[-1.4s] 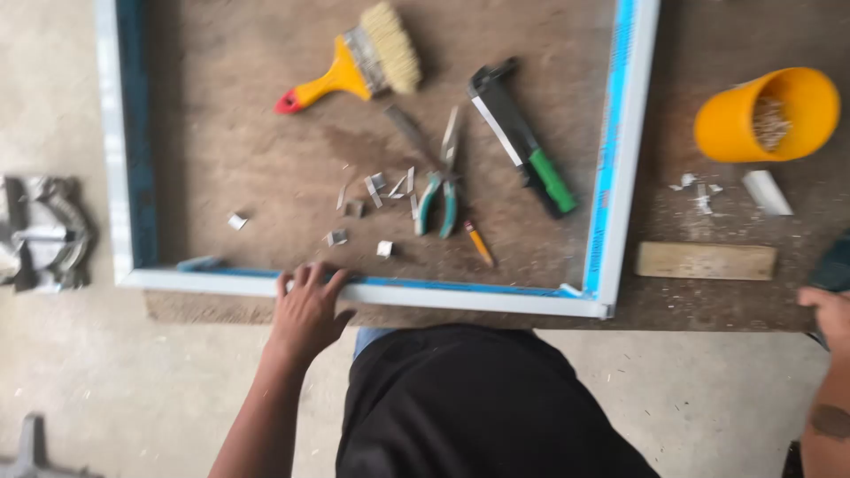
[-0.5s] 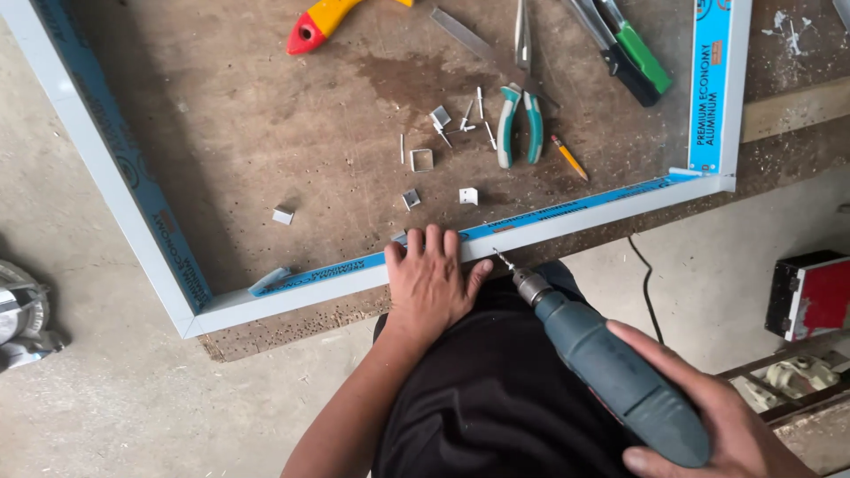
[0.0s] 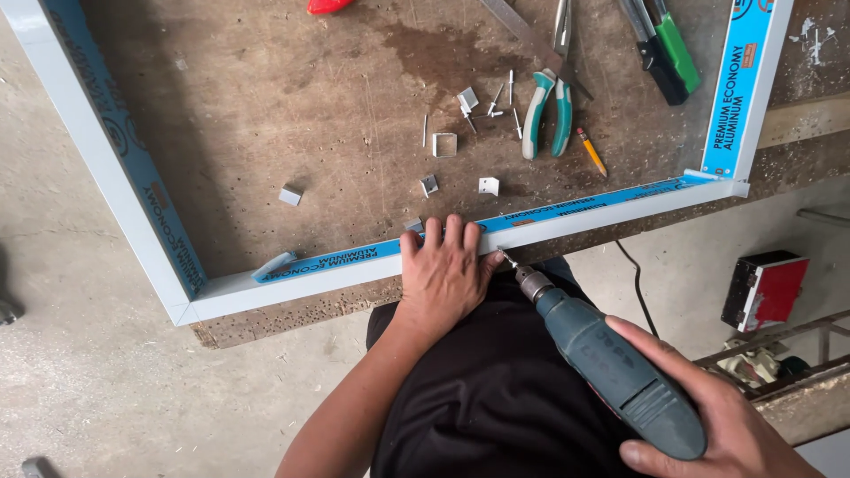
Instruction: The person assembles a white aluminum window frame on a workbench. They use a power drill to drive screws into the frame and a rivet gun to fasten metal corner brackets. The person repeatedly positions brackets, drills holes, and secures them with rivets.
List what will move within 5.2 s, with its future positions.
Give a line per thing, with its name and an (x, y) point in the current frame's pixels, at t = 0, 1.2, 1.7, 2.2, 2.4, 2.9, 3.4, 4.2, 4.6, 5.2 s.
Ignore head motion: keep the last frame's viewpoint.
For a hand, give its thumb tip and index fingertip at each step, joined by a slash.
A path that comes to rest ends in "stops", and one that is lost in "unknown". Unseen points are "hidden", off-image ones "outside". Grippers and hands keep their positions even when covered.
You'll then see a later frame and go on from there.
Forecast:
dark teal power drill: (616, 369) (601, 374) (601, 368) (606, 367) (603, 366) (592, 338) (638, 357) (617, 356) stops
left hand: (503, 253)/(467, 243) (468, 248)/(467, 246) (466, 245)/(467, 244) (466, 245)/(467, 244) (465, 245)/(467, 244) (464, 245)/(465, 243) (505, 253)/(467, 242) (502, 242)/(467, 237) (502, 243)/(467, 236) (472, 245)/(467, 245)
right hand: (620, 442)/(608, 314) (591, 437)/(588, 307) (609, 434)/(582, 301) (612, 432)/(585, 304) (609, 436)/(582, 307) (579, 404)/(568, 280) (628, 423)/(624, 292) (624, 426)/(610, 298) (624, 428)/(607, 297) (646, 430)/(589, 292)

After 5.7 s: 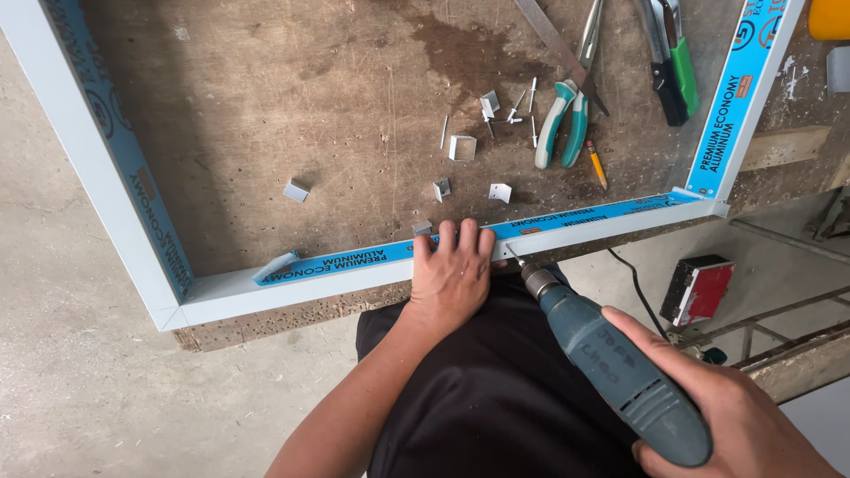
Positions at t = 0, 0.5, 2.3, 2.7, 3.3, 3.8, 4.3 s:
dark teal power drill: (619, 368) (612, 340) hidden outside stops
rivet gun with green and black handles: (668, 48) (668, 48) (668, 48) (674, 11) (562, 182) outside outside
white blind rivet: hidden hidden hidden hidden hidden (525, 115) (507, 117)
left hand: (479, 252)/(477, 252) (476, 252)/(477, 249) (408, 312)/(382, 296) (384, 316)/(352, 297) (551, 319)/(520, 243) outside/(358, 452) outside
right hand: (660, 446)/(603, 308) (645, 426)/(604, 297) unknown

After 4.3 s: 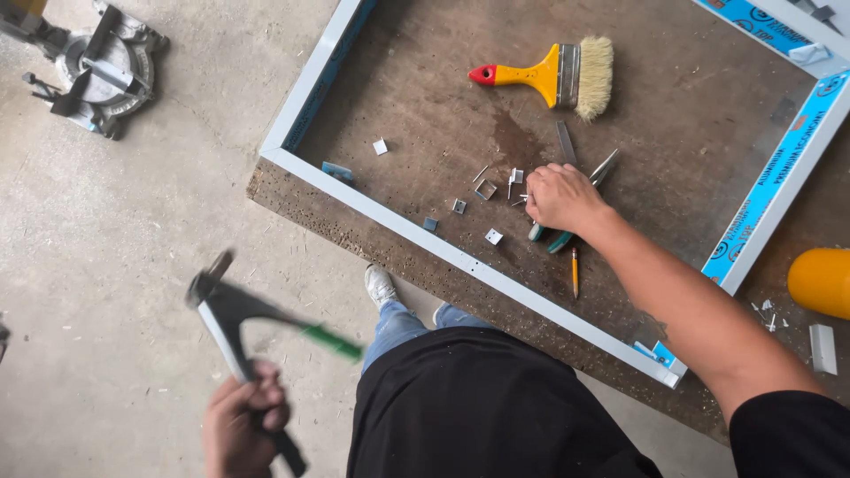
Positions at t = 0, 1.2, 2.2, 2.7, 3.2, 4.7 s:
rivet gun with green and black handles: (259, 352) (351, 336) (396, 328) (653, 235) (685, 200) (648, 205)
white blind rivet: (523, 199) (338, 225) (449, 243) (758, 146) (739, 124) (699, 120)
left hand: (270, 402)/(275, 378) (279, 389)/(306, 384) (343, 371)/(368, 366) (501, 290)/(523, 233) (448, 264)/(459, 216) (409, 188)/(409, 181)
right hand: (533, 201)/(537, 200) (356, 230)/(367, 213) (417, 369)/(411, 315) (620, 236)/(637, 236) (663, 186)/(697, 198) (487, 242)/(488, 247)

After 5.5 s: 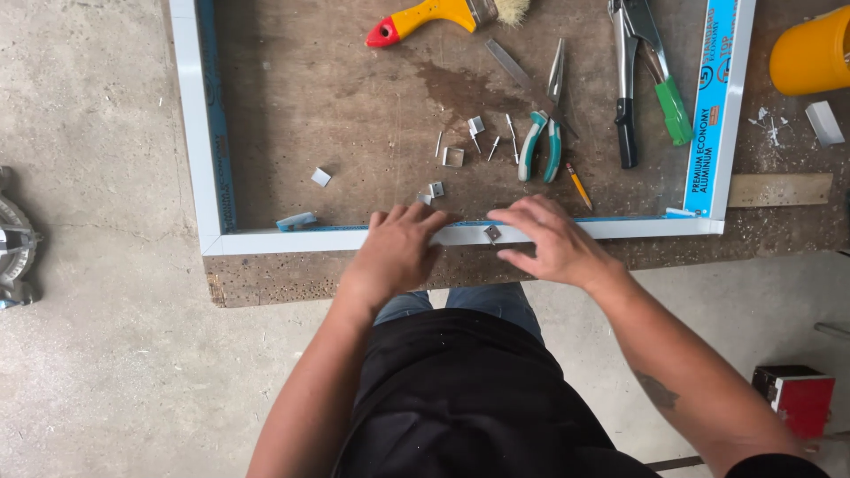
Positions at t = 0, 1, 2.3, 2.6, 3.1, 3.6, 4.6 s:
small aluminum angle bracket: (437, 190) (437, 190) (437, 190) (437, 190) (437, 190) (442, 197) (472, 184)
left hand: (434, 246)/(446, 227) (462, 257)/(462, 219) (461, 258)/(457, 221) (462, 258)/(458, 220) (413, 189)/(411, 186) (429, 197)/(422, 196) (494, 238)/(475, 246)

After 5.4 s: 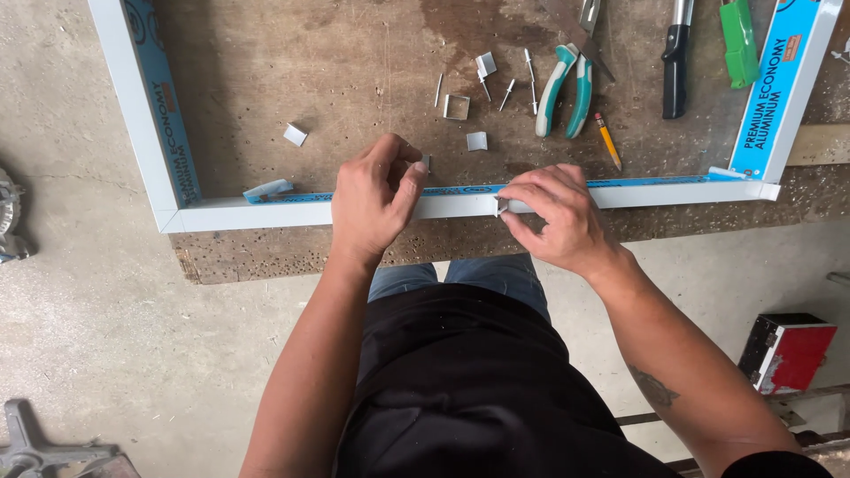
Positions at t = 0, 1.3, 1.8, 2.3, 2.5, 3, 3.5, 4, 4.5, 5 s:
left hand: (421, 167)/(416, 162) (420, 170)/(414, 161) (419, 170)/(413, 161) (417, 170)/(413, 160) (418, 169)/(415, 158) (418, 169)/(413, 156) (418, 169)/(413, 156) (419, 170)/(415, 156) (414, 166)/(419, 155) (473, 230)/(476, 181)
right hand: (500, 213)/(500, 199) (498, 215)/(501, 194) (497, 212)/(497, 197) (498, 210)/(498, 198) (498, 210)/(498, 198) (497, 210)/(498, 198) (496, 210)/(497, 198) (497, 209)/(499, 197) (502, 214)/(500, 196) (710, 11)/outside

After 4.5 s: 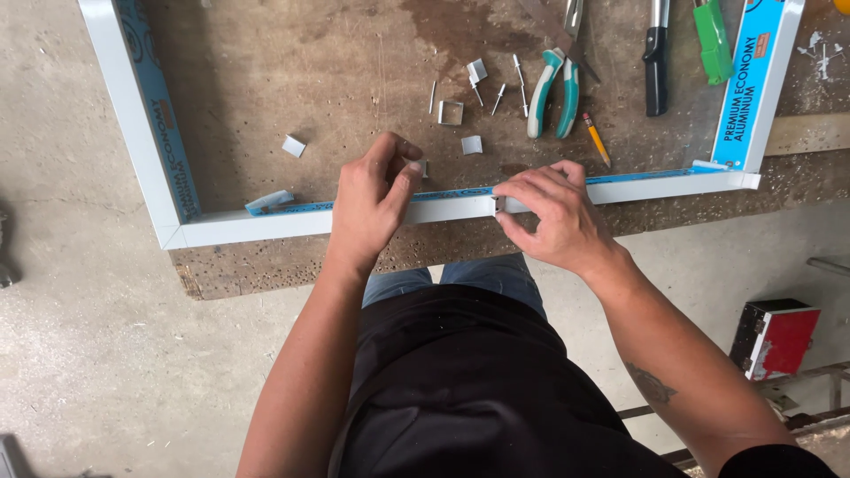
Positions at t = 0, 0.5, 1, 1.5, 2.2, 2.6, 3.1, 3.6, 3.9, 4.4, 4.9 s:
rivet gun with green and black handles: (683, 29) (683, 29) (678, 8) (784, 157) (575, 293) (566, 289) (557, 285) (563, 280) (567, 279) (565, 272) (558, 269)
left hand: (412, 169)/(416, 159) (471, 230)/(471, 182) (484, 222)/(484, 189) (485, 225)/(479, 189) (482, 226)/(478, 201) (483, 222)/(479, 202) stops
right hand: (498, 213)/(496, 195) (683, 13)/outside (639, 6)/outside (815, 167)/(809, 124) (591, 333)/(560, 263) (581, 321)/(554, 269) (568, 317)/(548, 264) (561, 311)/(543, 287) (539, 279)/(555, 283) (524, 267)/(550, 284) (524, 264)/(557, 286)

